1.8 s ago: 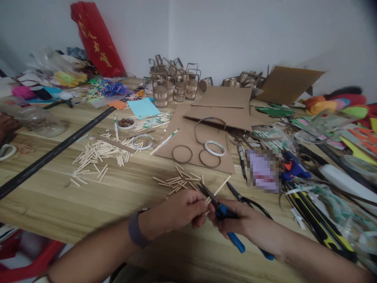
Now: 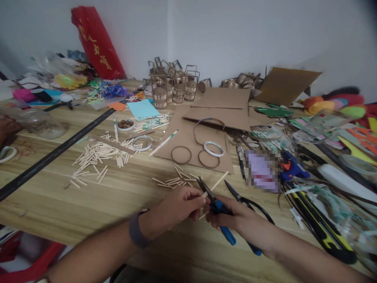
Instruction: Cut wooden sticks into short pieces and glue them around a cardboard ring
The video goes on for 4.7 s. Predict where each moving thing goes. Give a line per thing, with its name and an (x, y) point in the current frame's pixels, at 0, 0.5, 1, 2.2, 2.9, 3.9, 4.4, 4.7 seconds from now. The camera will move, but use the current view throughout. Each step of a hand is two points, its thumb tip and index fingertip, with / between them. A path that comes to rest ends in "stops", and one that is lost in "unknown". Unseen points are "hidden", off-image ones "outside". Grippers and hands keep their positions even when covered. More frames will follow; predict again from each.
blue-handled pliers: (220, 208) (219, 210) (219, 210) (213, 194) (219, 193) (212, 207) (215, 204) (212, 204)
partly cut wooden stick: (216, 186) (215, 189) (216, 188) (204, 195) (207, 194) (203, 186) (203, 176) (205, 178)
left hand: (207, 200)/(202, 214) (206, 202)/(205, 215) (206, 203)/(202, 218) (202, 196)/(198, 200) (203, 195)/(198, 206) (208, 198)/(206, 207) (207, 188)/(205, 197) (212, 195)/(208, 202)
right hand: (215, 221)/(211, 214) (215, 224)/(211, 215) (211, 221)/(210, 217) (208, 194)/(207, 193) (208, 193)/(212, 199) (214, 208)/(203, 195) (206, 204)/(206, 187) (208, 204)/(203, 191)

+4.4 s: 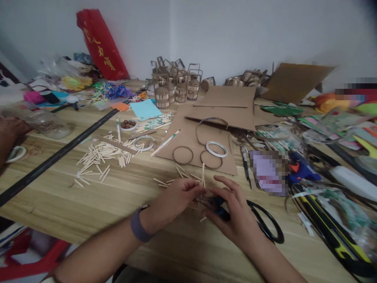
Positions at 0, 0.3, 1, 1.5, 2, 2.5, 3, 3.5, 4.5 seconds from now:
blue-handled pliers: (217, 206) (214, 207) (277, 205) (338, 193) (320, 176) (315, 181) (295, 189) (223, 221) (236, 221)
partly cut wooden stick: (204, 178) (206, 179) (202, 184) (206, 190) (205, 188) (207, 190) (209, 192) (206, 190) (207, 193)
left hand: (208, 190)/(206, 199) (213, 197)/(209, 204) (207, 191)/(207, 203) (212, 199)/(209, 212) (211, 197)/(209, 209) (212, 198)/(210, 212) (213, 201)/(213, 212) (212, 199)/(214, 209) (215, 199)/(208, 210)
right hand: (208, 206)/(207, 189) (210, 206)/(204, 193) (271, 207)/(266, 198) (335, 195)/(329, 188) (315, 180)/(313, 176) (308, 187)/(304, 182) (280, 192)/(275, 185) (212, 223)/(207, 211) (247, 254)/(229, 234)

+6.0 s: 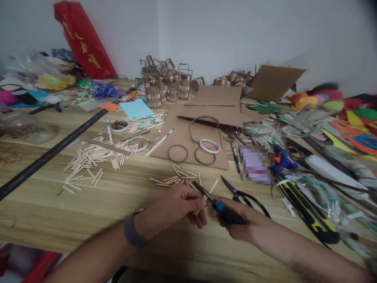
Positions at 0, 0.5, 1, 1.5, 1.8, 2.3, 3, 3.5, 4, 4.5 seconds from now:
blue-handled pliers: (223, 209) (223, 206) (222, 207) (221, 207) (224, 201) (210, 182) (218, 185) (231, 183) (212, 189) (217, 210)
partly cut wooden stick: (209, 193) (209, 189) (209, 190) (208, 189) (197, 172) (199, 185) (203, 188) (214, 190) (200, 199) hidden
left hand: (211, 203)/(208, 215) (211, 199)/(207, 209) (213, 196)/(209, 209) (212, 196)/(209, 210) (202, 179)/(202, 190) (195, 185)/(198, 189) (199, 190)/(198, 200) (195, 172)/(193, 185) (209, 193)/(204, 205) (185, 173)/(186, 176)
right hand: (233, 234)/(219, 222) (231, 230)/(217, 217) (235, 235)/(215, 218) (229, 231)/(216, 219) (229, 221)/(214, 206) (207, 184)/(202, 182) (203, 185)/(208, 193) (210, 188)/(212, 192) (204, 195)/(200, 180) (217, 220)/(211, 216)

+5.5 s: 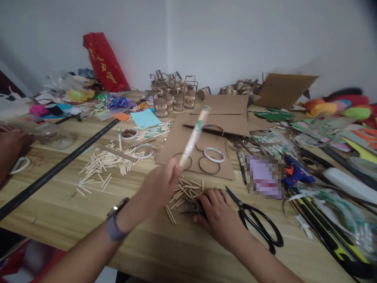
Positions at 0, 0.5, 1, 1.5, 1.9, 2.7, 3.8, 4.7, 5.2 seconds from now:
blue-handled pliers: (201, 208) (210, 208) (210, 208) (210, 208) (210, 208) (210, 208) (210, 208) (210, 208) (206, 212)
clear chopstick wrapper with green print: (194, 137) (239, 195) (227, 189) (198, 204) (276, 252) hidden hidden hidden hidden
wooden chopstick: (193, 139) (233, 199) (228, 187) (200, 210) (179, 186) (190, 202) (210, 176) (189, 166) (187, 163)
wooden chopstick: (193, 139) (233, 199) (230, 187) (202, 210) (181, 186) (191, 202) (198, 170) stops
left hand: (178, 167)/(175, 174) (209, 217)/(204, 224) (211, 214)/(211, 225) (189, 176)/(193, 188) (161, 154)/(165, 164) (183, 168)/(183, 180) (204, 196)/(208, 203) (198, 184)/(197, 190) (196, 181)/(194, 187)
right hand: (195, 211)/(198, 202) (255, 174)/(241, 185) (220, 190)/(212, 208) (194, 209)/(207, 231) (238, 209)/(250, 230) (205, 204)/(209, 213) (200, 181)/(198, 192) (206, 212)/(201, 188) (225, 221)/(209, 201)

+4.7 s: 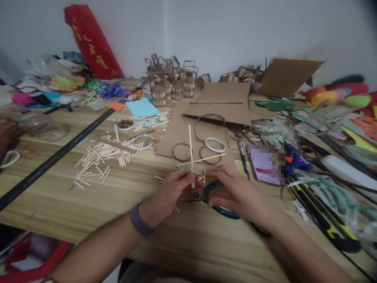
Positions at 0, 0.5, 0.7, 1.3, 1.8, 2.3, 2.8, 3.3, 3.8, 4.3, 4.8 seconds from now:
blue-handled pliers: (211, 199) (209, 201) (208, 201) (237, 202) (228, 206) (223, 203) (223, 203) (223, 205) (219, 203) (219, 204) (216, 196)
wooden chopstick: (191, 156) (189, 153) (187, 150) (194, 157) (210, 175) (213, 179) (214, 179) (216, 179) (214, 178) (214, 178) (204, 156)
left hand: (201, 174)/(200, 179) (199, 171)/(197, 177) (197, 169)/(195, 175) (197, 174)/(198, 180) (210, 193)/(207, 204) (212, 198)/(208, 208) (212, 197)/(208, 209) (211, 198)/(205, 210) (212, 192)/(207, 205) (212, 193)/(207, 204) (199, 174)/(200, 184)
right hand: (208, 200)/(203, 177) (226, 208)/(210, 190) (222, 210)/(209, 192) (240, 214)/(226, 210) (231, 220)/(222, 216) (227, 218)/(219, 214) (228, 222)/(221, 216) (225, 222)/(218, 216) (226, 222)/(215, 214) (222, 222)/(212, 211) (215, 208)/(211, 201)

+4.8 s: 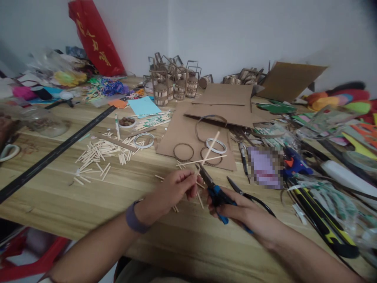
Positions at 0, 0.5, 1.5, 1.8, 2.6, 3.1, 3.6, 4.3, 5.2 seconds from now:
blue-handled pliers: (220, 197) (214, 184) (222, 192) (223, 193) (218, 195) (214, 203) (213, 208) (221, 195) (214, 202)
wooden chopstick: (207, 156) (225, 173) (229, 182) (230, 182) (227, 182) (223, 182) (215, 174) (198, 166) (201, 164)
left hand: (201, 175)/(202, 184) (202, 186)/(203, 197) (197, 178)/(198, 183) (197, 175)/(199, 177) (196, 172)/(200, 173) (211, 200)/(210, 210) unknown
right hand: (216, 209)/(211, 203) (209, 184)/(206, 181) (213, 191)/(210, 189) (214, 192)/(210, 189) (213, 197)/(206, 190) (219, 209)/(206, 194) (216, 211)/(198, 187) (212, 194)/(208, 183) (211, 211)/(202, 196)

